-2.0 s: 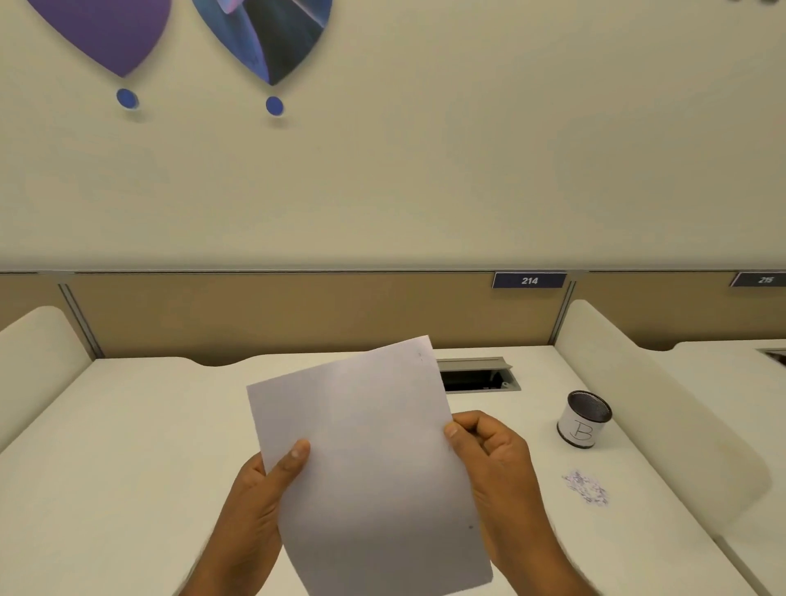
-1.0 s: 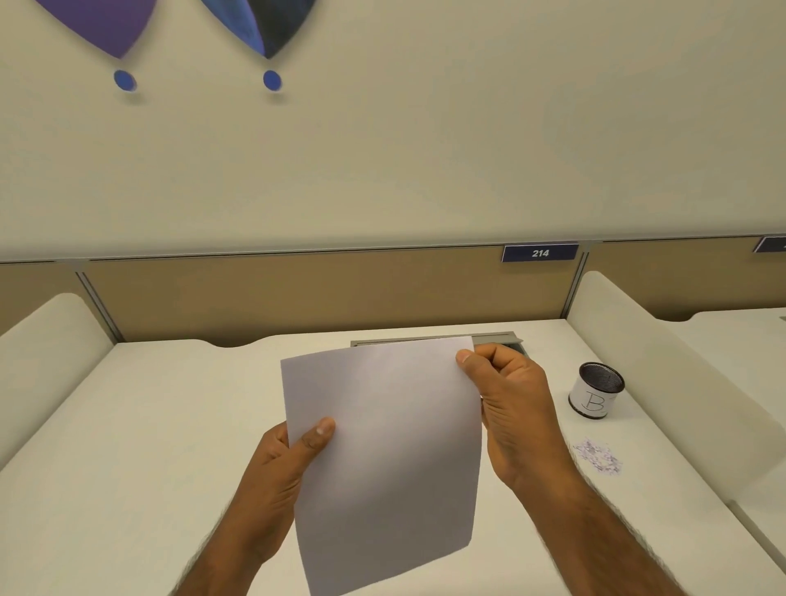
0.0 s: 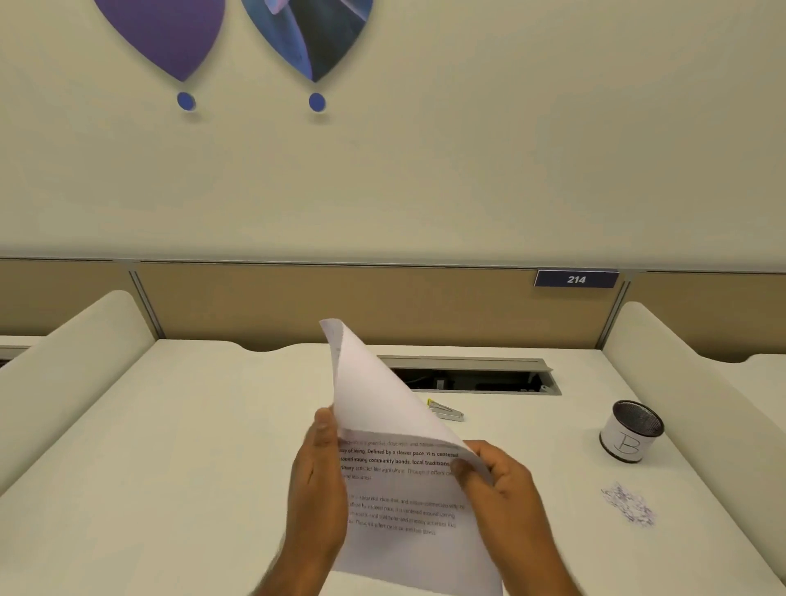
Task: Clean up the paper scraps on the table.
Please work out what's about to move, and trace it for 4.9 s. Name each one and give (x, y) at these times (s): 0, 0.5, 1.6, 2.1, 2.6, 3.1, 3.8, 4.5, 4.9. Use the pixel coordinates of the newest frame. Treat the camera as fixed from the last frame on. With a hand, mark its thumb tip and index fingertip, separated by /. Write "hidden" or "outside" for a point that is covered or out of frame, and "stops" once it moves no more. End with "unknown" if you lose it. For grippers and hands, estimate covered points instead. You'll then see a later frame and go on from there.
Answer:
printed white paper sheet: (399, 473) (395, 474) (318, 395) stops
left hand: (321, 408)/(353, 402) (337, 472)/(355, 475) (283, 388)/(291, 395) (293, 385)/(297, 396) (283, 385)/(284, 388) (286, 428)/(273, 414) (422, 461)/(410, 424) (613, 531)/(577, 485) (616, 505)/(577, 465)
right hand: (457, 464)/(440, 457) (449, 484)/(433, 478) (350, 408)/(347, 410) (353, 402)/(348, 402) (357, 402)/(351, 404) (343, 438)/(372, 424) (483, 482)/(515, 455) (687, 575)/(707, 549) (667, 563)/(709, 546)

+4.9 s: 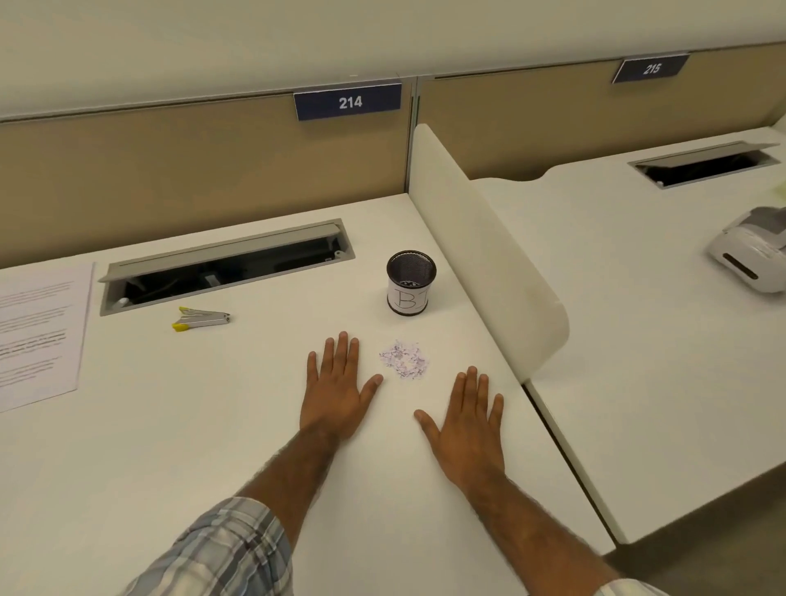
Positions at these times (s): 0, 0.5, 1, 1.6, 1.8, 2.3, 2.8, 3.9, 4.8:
small pile of paper scraps: (404, 360) (404, 360) (404, 360) (393, 362) (389, 359) (389, 363) (398, 358) (390, 345) (390, 345)
right hand: (422, 411)/(466, 377) (396, 382)/(433, 343) (412, 357)/(407, 332) (413, 363)/(385, 339) (403, 370)/(375, 352) (406, 365)/(397, 361) (411, 350)/(407, 346) (415, 261)/(406, 256) (427, 250)/(408, 254)

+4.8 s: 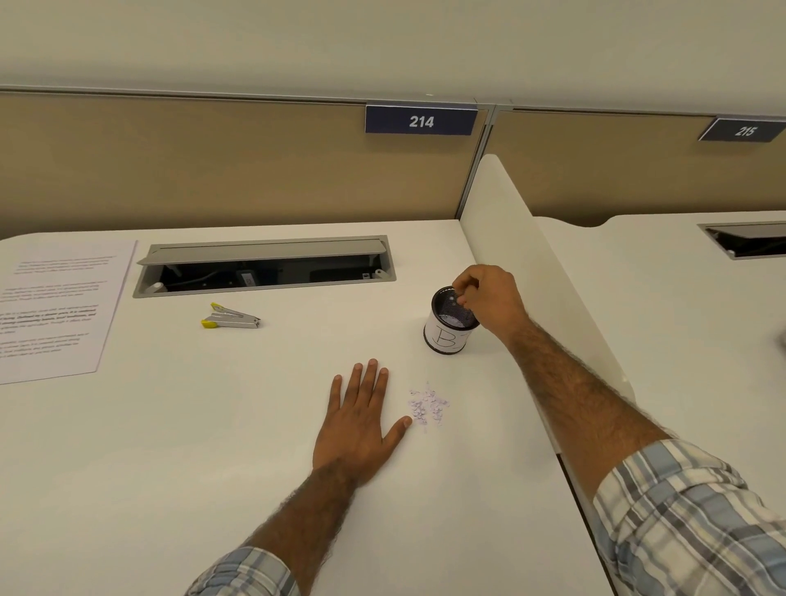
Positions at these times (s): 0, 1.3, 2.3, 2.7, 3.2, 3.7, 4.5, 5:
small pile of paper scraps: (429, 406) (429, 406) (429, 406) (429, 406) (437, 396) (439, 403) (448, 389) (454, 379)
left hand: (405, 415)/(383, 366) (389, 407)/(382, 367) (383, 411)/(380, 368) stops
right hand: (480, 292)/(459, 293) (397, 451)/(403, 404) (425, 431)/(446, 389) (426, 437)/(474, 410) (450, 391)/(437, 375) (462, 407)/(444, 385) (458, 441)/(445, 431) (455, 377)/(454, 367)

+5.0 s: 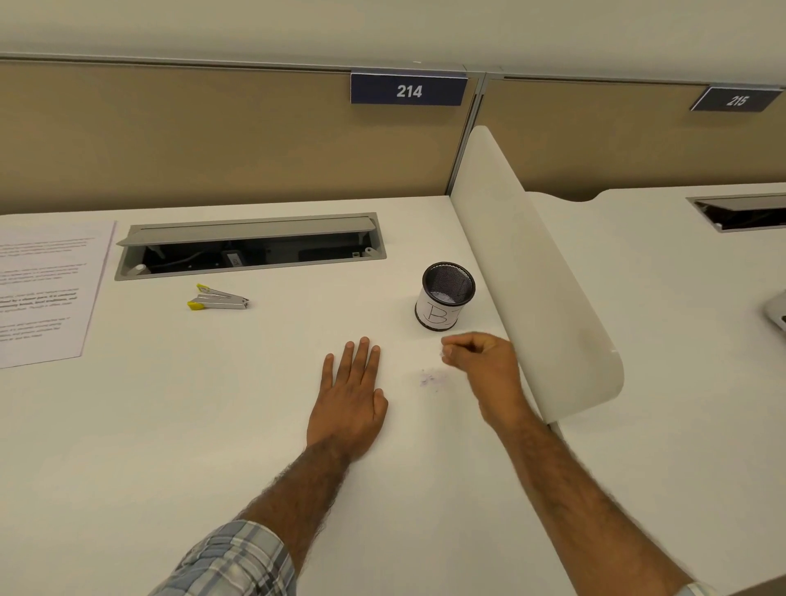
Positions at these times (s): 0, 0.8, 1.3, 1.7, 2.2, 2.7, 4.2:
small pile of paper scraps: (446, 354) (443, 288) (420, 378) stops
right hand: (447, 352)/(445, 343) (462, 278)/(448, 273) (466, 275)/(454, 271) (463, 274)/(456, 265) (472, 274)/(460, 265) (471, 272)/(457, 260) (462, 406)/(444, 369)

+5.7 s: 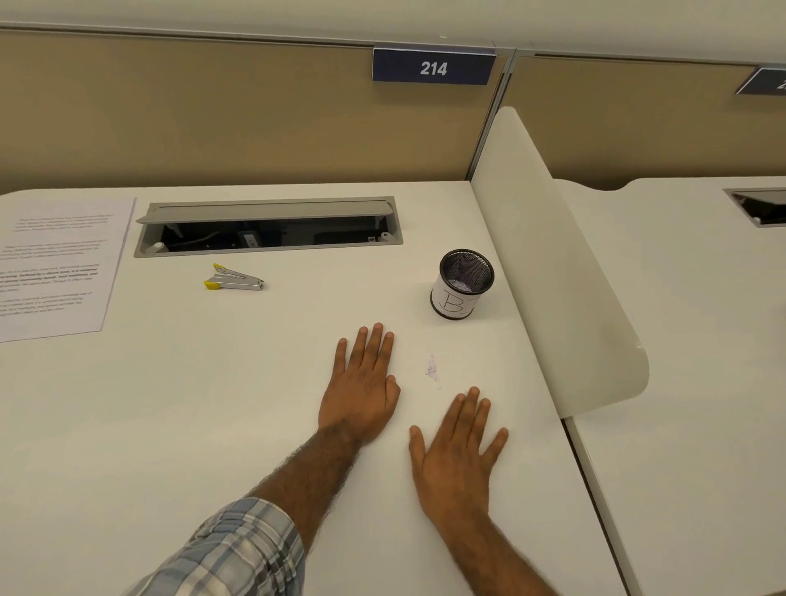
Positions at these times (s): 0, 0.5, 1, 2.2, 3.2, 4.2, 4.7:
small pile of paper scraps: (432, 367) (432, 367) (420, 365) hidden (471, 266) (423, 370) (423, 370)
right hand: (416, 427)/(462, 402) (449, 385)/(452, 356) (436, 370)/(421, 363) (438, 403)/(426, 388) (483, 265)/(473, 260) (485, 267)/(477, 261) (434, 399)/(449, 365)

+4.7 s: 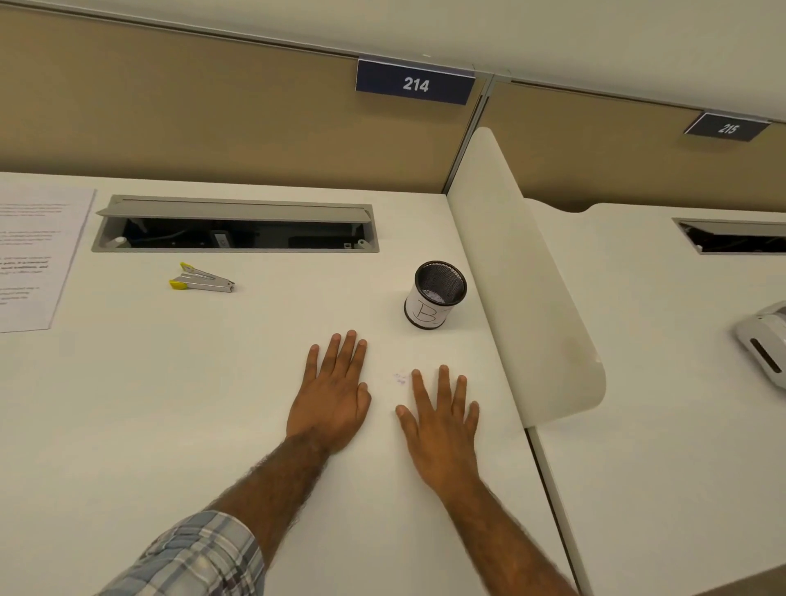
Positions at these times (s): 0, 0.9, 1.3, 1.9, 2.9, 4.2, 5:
small pile of paper scraps: (400, 379) (400, 379) (400, 379) (386, 380) (429, 330) (433, 297) (433, 297)
right hand: (405, 408)/(421, 374) (394, 417)/(412, 375) (394, 398)/(402, 371) (398, 377)/(391, 375) (430, 327)/(429, 321) (423, 330)/(428, 307) (385, 418)/(395, 375)

